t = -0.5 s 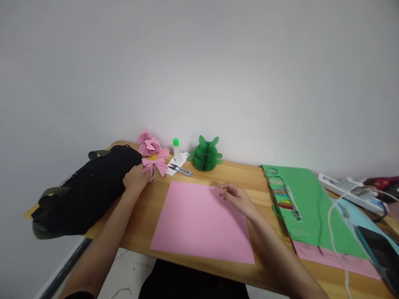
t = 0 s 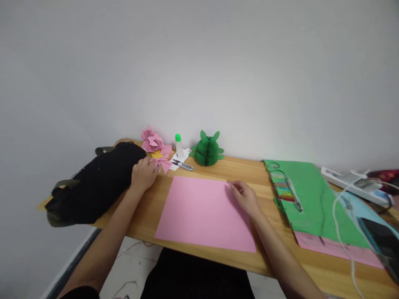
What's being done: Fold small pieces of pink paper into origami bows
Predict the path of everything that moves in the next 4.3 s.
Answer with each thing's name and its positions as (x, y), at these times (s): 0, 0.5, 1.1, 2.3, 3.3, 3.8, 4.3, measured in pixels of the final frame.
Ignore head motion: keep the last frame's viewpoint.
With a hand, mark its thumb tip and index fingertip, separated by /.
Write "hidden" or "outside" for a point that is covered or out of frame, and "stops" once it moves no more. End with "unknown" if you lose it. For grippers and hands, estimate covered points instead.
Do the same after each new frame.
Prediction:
clear packet of small pink papers: (166, 149) (166, 149) (166, 149) (166, 149) (168, 148) (166, 147) (153, 143)
left hand: (157, 170)/(153, 163) (163, 169)/(160, 162) (227, 203)/(226, 189) (227, 203)/(225, 191) (171, 152)/(165, 150) (166, 145)/(161, 143) (152, 140)/(151, 141)

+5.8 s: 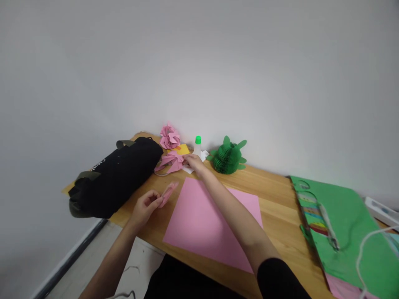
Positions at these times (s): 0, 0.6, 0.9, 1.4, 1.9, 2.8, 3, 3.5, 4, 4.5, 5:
clear packet of small pink papers: (168, 194) (199, 184) (232, 190) (232, 196) (231, 197) (232, 197) (232, 197) (232, 197) (231, 197) (231, 194) (253, 211)
left hand: (163, 193)/(158, 201) (194, 188)/(190, 188) (228, 196)/(226, 186) (231, 205)/(230, 186) (229, 205)/(231, 189) (226, 202)/(231, 188) (226, 202)/(230, 187) (227, 202)/(231, 188) (225, 202)/(230, 188) (231, 201)/(230, 187) (239, 218)/(252, 204)
right hand: (178, 154)/(179, 154) (206, 175)/(204, 174) (233, 187)/(228, 184) (237, 194)/(233, 190) (239, 196)/(237, 199) (239, 198)/(240, 199) (239, 197)/(239, 200) (240, 196)/(238, 198) (239, 197)/(237, 196) (240, 194)/(238, 186) (266, 233)/(259, 207)

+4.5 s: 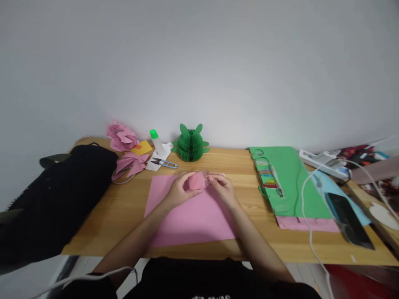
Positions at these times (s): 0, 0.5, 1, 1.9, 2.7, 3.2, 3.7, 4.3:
clear packet of small pink papers: (198, 181) (200, 196) (203, 198) (203, 198) (198, 194) (166, 173) (163, 170) (142, 148)
left hand: (200, 187)/(198, 173) (193, 208)/(209, 187) (191, 211)/(210, 188) (193, 205)/(209, 195) (191, 200)/(198, 190) (168, 172)/(170, 170) (163, 171)/(163, 168) (145, 150)/(137, 147)
right hand: (206, 178)/(204, 170) (218, 213)/(210, 191) (217, 220)/(209, 189) (215, 190)/(209, 191) (231, 185)/(230, 187) (216, 176)/(214, 178) (178, 180)/(177, 166) (201, 180)/(201, 172)

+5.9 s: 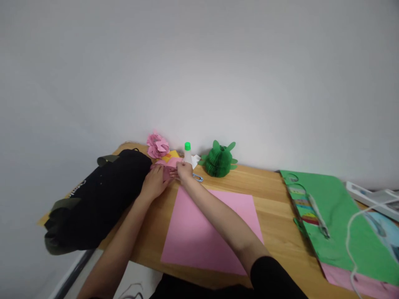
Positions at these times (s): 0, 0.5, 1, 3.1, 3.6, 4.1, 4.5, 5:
small pink paper square: hidden hidden hidden (285, 199) (297, 206) (331, 222) (258, 249) (244, 217)
large pink paper sheet: (210, 231) (210, 231) (210, 231) (212, 241) (178, 205) (224, 205) (234, 211) (233, 223)
left hand: (170, 176)/(168, 168) (169, 177)/(167, 170) (169, 177)/(166, 169) (167, 250)/(168, 250) (124, 167)/(120, 156) (211, 253)/(209, 252) (210, 251)/(214, 251) (201, 260)/(206, 253)

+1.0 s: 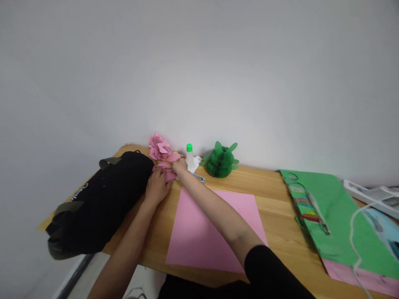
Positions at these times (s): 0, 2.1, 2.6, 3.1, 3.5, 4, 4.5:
small pink paper square: hidden (286, 197) (298, 204) (331, 218) (261, 246) (246, 216) (238, 206)
large pink paper sheet: (213, 229) (217, 241) (184, 206) (228, 205) (237, 211) (236, 222) (238, 224)
left hand: (171, 178)/(168, 170) (174, 250)/(174, 250) (132, 168)/(128, 157) (217, 252)/(214, 251) (215, 250)/(219, 251) (206, 259)/(210, 253) (240, 204)/(238, 205)
right hand: (165, 155)/(168, 154) (285, 191)/(278, 185) (298, 196)/(292, 190) (326, 208)/(315, 214) (254, 239)/(249, 241) (246, 210)/(242, 209) (242, 197)/(239, 201)

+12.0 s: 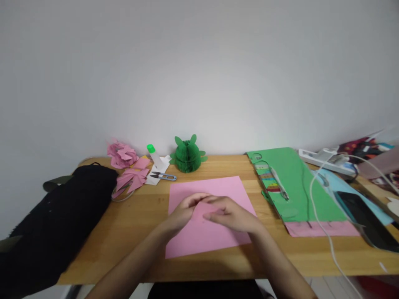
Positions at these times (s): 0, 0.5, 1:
small pink paper square: (203, 212) (206, 186) (220, 176)
left hand: (205, 206)/(207, 198) (214, 194)/(222, 193) (191, 192)/(187, 198)
right hand: (202, 214)/(201, 218) (202, 190)/(205, 191) (215, 184)/(218, 179)

